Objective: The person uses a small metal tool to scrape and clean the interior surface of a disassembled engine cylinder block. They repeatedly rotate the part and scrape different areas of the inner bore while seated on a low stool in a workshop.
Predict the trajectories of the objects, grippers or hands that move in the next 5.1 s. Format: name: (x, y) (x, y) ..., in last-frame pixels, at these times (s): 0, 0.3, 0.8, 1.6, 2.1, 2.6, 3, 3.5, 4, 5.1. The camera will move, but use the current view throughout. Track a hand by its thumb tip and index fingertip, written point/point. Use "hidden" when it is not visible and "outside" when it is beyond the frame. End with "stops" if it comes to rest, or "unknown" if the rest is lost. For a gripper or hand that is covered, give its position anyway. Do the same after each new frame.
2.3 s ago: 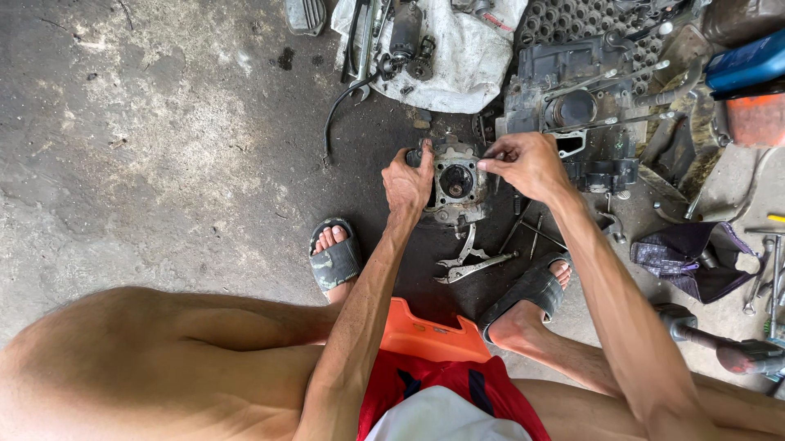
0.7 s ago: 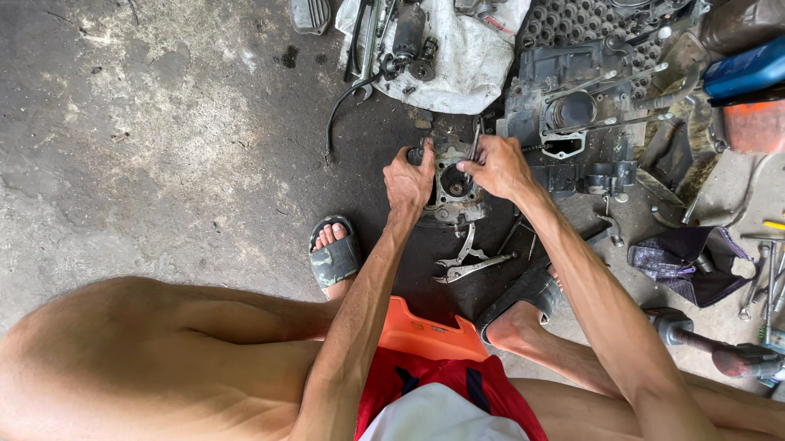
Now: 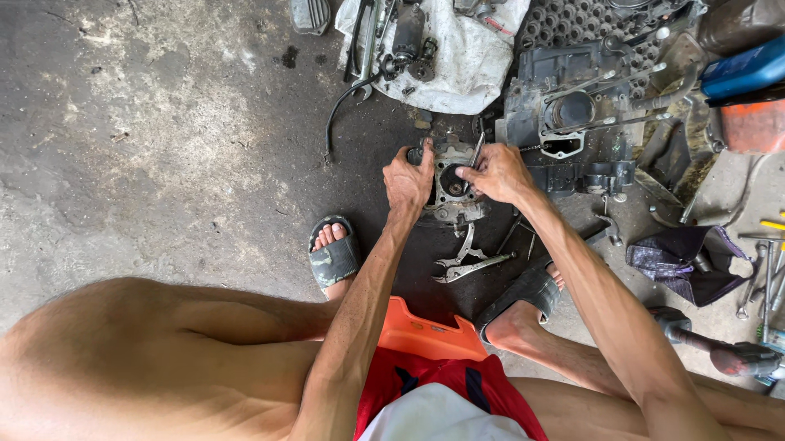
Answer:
thin metal scraper tool: (476, 157) (483, 157) (487, 170) (493, 175) (480, 152) (468, 156) (462, 154) (477, 144) (479, 154) (494, 158)
right hand: (464, 172)/(473, 171) (471, 168)/(480, 171) (467, 173)/(474, 181) (478, 174)/(481, 182) (475, 163)/(482, 166) (463, 172)/(467, 173) (459, 174)/(463, 174) (468, 165)/(474, 166) (471, 165)/(476, 170) (479, 166)/(483, 169)

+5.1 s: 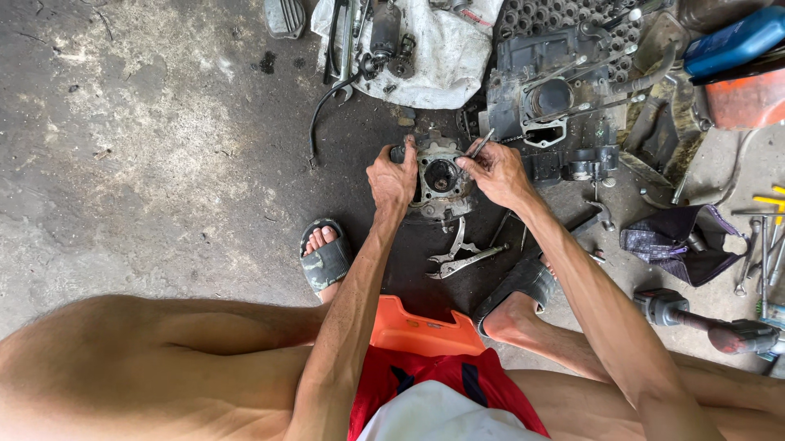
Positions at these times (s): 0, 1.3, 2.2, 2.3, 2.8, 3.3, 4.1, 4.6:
grey metal engine cylinder head: (438, 176) (438, 176) (436, 176) (436, 177) (437, 176) (435, 174) (262, 93) (313, 88)
thin metal scraper tool: (477, 151) (478, 155) (480, 173) (475, 176) (498, 163) (470, 135) hidden hidden
left hand: (414, 138)/(402, 150) (414, 137)/(402, 149) (414, 140)/(403, 150) (413, 139)/(401, 150) (413, 138)/(400, 149) (412, 141)/(402, 161) (121, 142)/(196, 94) (201, 154)/(246, 97)
right hand: (463, 160)/(468, 162) (463, 166)/(468, 169) (459, 174)/(463, 181) (452, 178)/(456, 185) (476, 162)/(467, 171) (463, 155)/(462, 173) (336, 118)/(349, 110) (388, 107)/(399, 93)

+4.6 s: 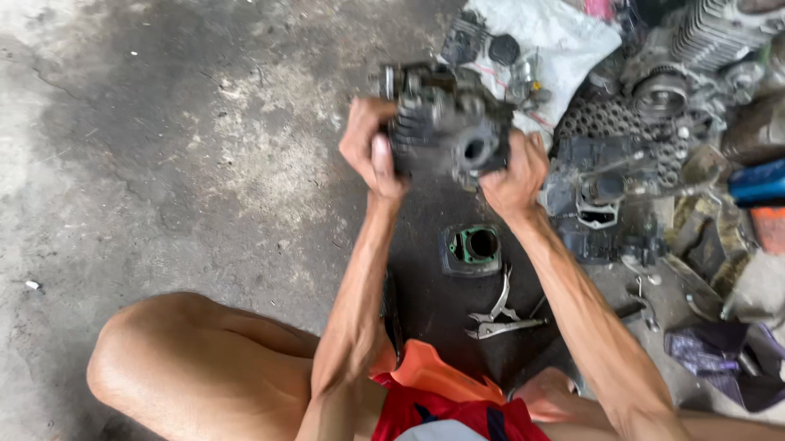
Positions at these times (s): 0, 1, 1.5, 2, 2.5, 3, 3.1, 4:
grey metal engine cylinder head: (444, 125) (471, 194) (494, 230) (487, 226) (484, 224) (487, 226) (487, 226) (492, 230)
thin metal scraper tool: hidden (518, 200) (530, 231) (532, 202) (524, 213) (525, 213) (524, 216) (522, 230)
left hand: (374, 148)/(404, 121) (466, 129)/(441, 172) (496, 189)/(466, 215) (479, 185)/(456, 217) (491, 217)/(465, 193) (499, 216)/(465, 193) (481, 192)/(464, 195) (477, 203)/(467, 197)
right hand: (488, 150)/(493, 144) (495, 194)/(502, 202) (513, 233)/(520, 246) (515, 196)/(536, 201) (506, 207)/(514, 210) (512, 207)/(522, 208) (512, 209)/(521, 211) (518, 229)/(514, 227)

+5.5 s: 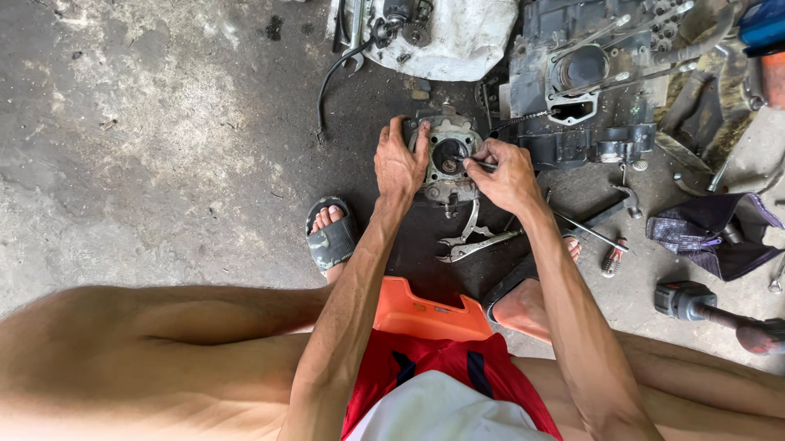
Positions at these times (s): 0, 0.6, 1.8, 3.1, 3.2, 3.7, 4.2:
right hand: (468, 165)/(475, 162) (462, 162)/(474, 165) (456, 159)/(466, 167) stops

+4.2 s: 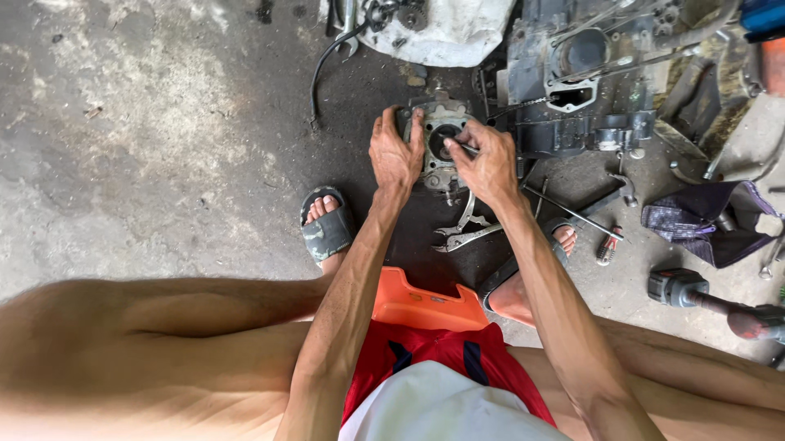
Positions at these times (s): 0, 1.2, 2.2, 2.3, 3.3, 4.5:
right hand: (448, 144)/(457, 143) (456, 145)/(464, 150) (458, 151)/(462, 151) (458, 149)/(464, 152) (461, 160)/(462, 158) (465, 155)/(470, 152)

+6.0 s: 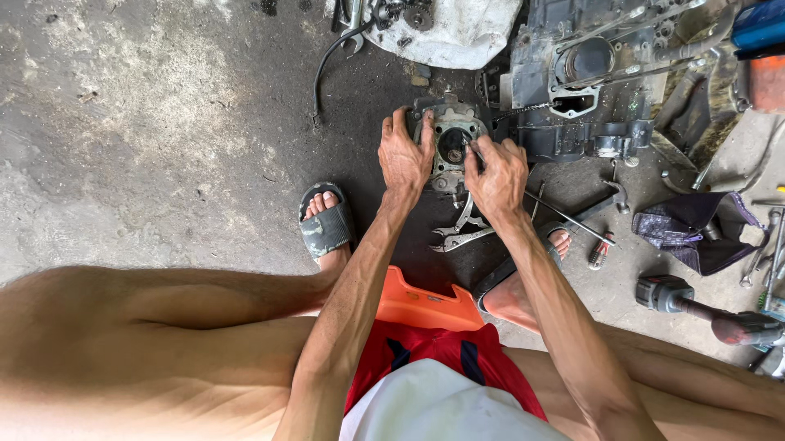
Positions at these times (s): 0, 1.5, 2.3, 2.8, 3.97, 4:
thin metal scraper tool: (475, 152) (480, 150) (476, 149) (467, 154) (494, 143) (495, 143)
left hand: (430, 114)/(411, 110) (431, 116)/(411, 111) (432, 116)/(413, 111) (430, 115)/(411, 109) (447, 130)/(404, 108) (439, 124)/(403, 109)
right hand: (471, 150)/(470, 153) (470, 146)/(475, 149) (464, 142)/(468, 146) (458, 145)/(458, 152) (496, 143)/(497, 137) (496, 144)/(497, 138)

